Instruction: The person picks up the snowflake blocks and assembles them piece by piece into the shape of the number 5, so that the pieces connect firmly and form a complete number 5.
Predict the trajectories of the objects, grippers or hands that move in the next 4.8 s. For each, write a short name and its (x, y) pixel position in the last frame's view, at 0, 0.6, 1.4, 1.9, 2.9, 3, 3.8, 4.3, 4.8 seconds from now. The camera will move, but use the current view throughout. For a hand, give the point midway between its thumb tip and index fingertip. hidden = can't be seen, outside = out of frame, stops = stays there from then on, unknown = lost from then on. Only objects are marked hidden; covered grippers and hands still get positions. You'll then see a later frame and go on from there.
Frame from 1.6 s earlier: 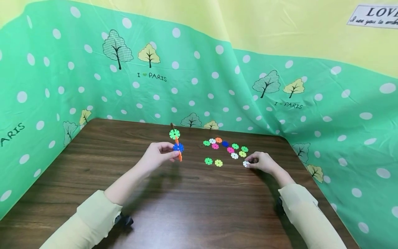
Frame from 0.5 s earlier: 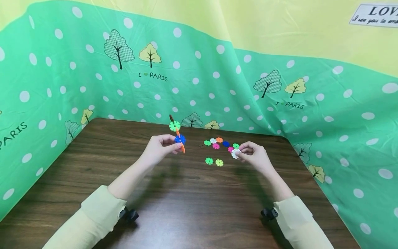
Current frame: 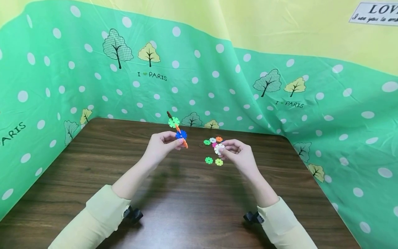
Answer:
multicolored snowflake block chain: (182, 136) (186, 134) (188, 139) (187, 141) (185, 143) (186, 142) (194, 140) (190, 139) (182, 137)
white snowflake block: (220, 149) (201, 153) (196, 155) (195, 158) (194, 159) (193, 158) (194, 156) (189, 156) (181, 153)
left hand: (190, 140) (194, 139) (197, 144) (196, 147) (196, 148) (196, 147) (198, 155) (193, 155) (186, 153)
right hand: (226, 148) (209, 152) (204, 154) (202, 156) (201, 157) (201, 156) (203, 157) (207, 159) (229, 152)

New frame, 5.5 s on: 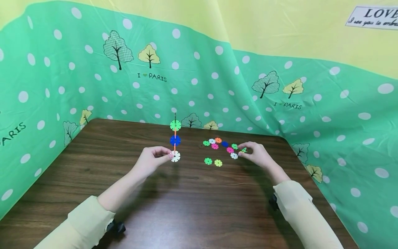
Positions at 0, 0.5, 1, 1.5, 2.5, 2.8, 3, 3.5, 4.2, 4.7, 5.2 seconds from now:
multicolored snowflake block chain: (175, 140) (176, 142) (177, 142) (177, 142) (178, 138) (178, 137) (179, 136) (182, 135) (184, 136) (186, 139) (187, 140)
white snowflake block: (175, 156) (175, 158) (176, 158) (176, 157) (176, 154) (177, 152) (179, 152) (181, 151) (183, 152) (184, 155) (185, 156)
yellow snowflake block: (242, 154) (242, 154) (242, 155) (242, 155) (240, 147) (234, 144) (230, 143) (213, 148) (193, 154) stops
left hand: (179, 156) (179, 157) (180, 158) (180, 157) (180, 154) (181, 152) (182, 152) (184, 151) (187, 151) (188, 154) (190, 155)
right hand: (245, 152) (245, 157) (246, 157) (248, 155) (246, 146) (240, 142) (237, 142) (219, 150) (203, 157) (200, 157) (200, 160)

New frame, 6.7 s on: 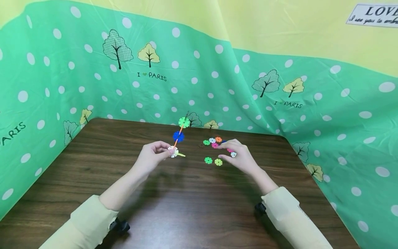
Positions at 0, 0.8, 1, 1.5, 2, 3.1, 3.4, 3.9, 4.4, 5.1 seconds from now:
white snowflake block: (233, 154) (233, 154) (233, 154) (234, 155) (235, 153) (236, 147) (233, 145) (221, 145) (205, 153) (196, 154)
right hand: (224, 153) (239, 151) (241, 154) (240, 156) (241, 155) (243, 147) (239, 144) (229, 145) (212, 152) (204, 152)

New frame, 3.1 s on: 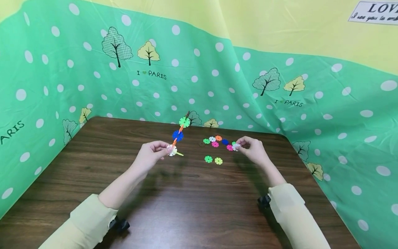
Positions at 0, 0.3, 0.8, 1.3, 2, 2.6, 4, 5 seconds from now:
multicolored snowflake block chain: (178, 136) (178, 135) (178, 133) (178, 132) (182, 134) (181, 133) (190, 133) (193, 130)
white snowflake block: (172, 150) (172, 150) (174, 148) (176, 148) (179, 150) (179, 149) (182, 147) (180, 139)
yellow snowflake block: (180, 154) (180, 153) (182, 151) (184, 150) (187, 152) (187, 151) (188, 152) (185, 146)
white snowflake block: (236, 146) (233, 145) (222, 145) (205, 152) (197, 153) (198, 152) (195, 156) (190, 153)
left hand: (177, 149) (177, 149) (179, 147) (181, 148) (185, 150) (184, 149) (188, 146) (192, 152)
right hand: (243, 146) (239, 143) (229, 144) (212, 151) (204, 151) stops

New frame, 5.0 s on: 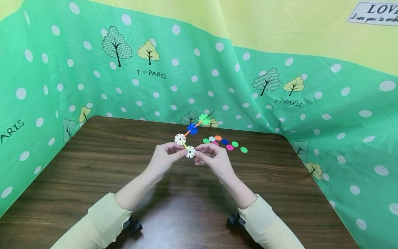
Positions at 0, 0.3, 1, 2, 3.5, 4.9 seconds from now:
multicolored snowflake block chain: (193, 129) (186, 126) (182, 125) (180, 119) (188, 120) (183, 123)
white snowflake block: (180, 139) (173, 135) (169, 134) (169, 131) (177, 131) (169, 130)
yellow snowflake block: (185, 146) (178, 141) (173, 141) (175, 137) (184, 137) (174, 137)
white snowflake block: (190, 152) (183, 148) (178, 147) (180, 141) (190, 143) (179, 143)
yellow snowflake block: hidden hidden (218, 160) (213, 150) (197, 149) (183, 151)
left hand: (192, 151) (184, 147) (179, 146) (182, 141) (192, 142) (180, 142)
right hand: (201, 152) (211, 152) (223, 161) (220, 152) (202, 154) (213, 156)

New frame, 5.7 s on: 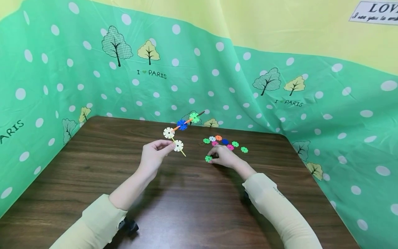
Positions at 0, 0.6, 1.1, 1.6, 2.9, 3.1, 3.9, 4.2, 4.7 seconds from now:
multicolored snowflake block chain: (182, 125) (182, 123) (180, 120) (180, 117) (187, 117) (185, 117) (188, 118) (195, 115) (196, 118)
white snowflake block: (169, 133) (168, 131) (167, 129) (167, 128) (173, 126) (172, 127) (175, 127) (180, 122) (181, 120)
yellow snowflake block: (173, 140) (173, 138) (172, 136) (173, 134) (178, 133) (178, 134) (180, 134) (184, 129) (183, 128)
white snowflake block: (178, 145) (179, 144) (178, 141) (180, 139) (183, 139) (184, 140) (185, 140) (188, 137) (185, 136)
yellow snowflake block: (183, 153) (184, 150) (183, 148) (186, 145) (189, 146) (190, 146) (190, 147) (191, 144) (186, 143)
green snowflake block: (208, 159) (211, 159) (208, 155) (202, 152) (195, 151) (196, 152) (195, 153) (195, 151) (189, 151)
left hand: (180, 144) (180, 142) (179, 140) (182, 138) (192, 142) (192, 143) (194, 146) (197, 152) (191, 151)
right hand: (214, 160) (218, 159) (216, 156) (210, 153) (202, 151) (203, 152) (203, 151) (204, 150) (203, 154)

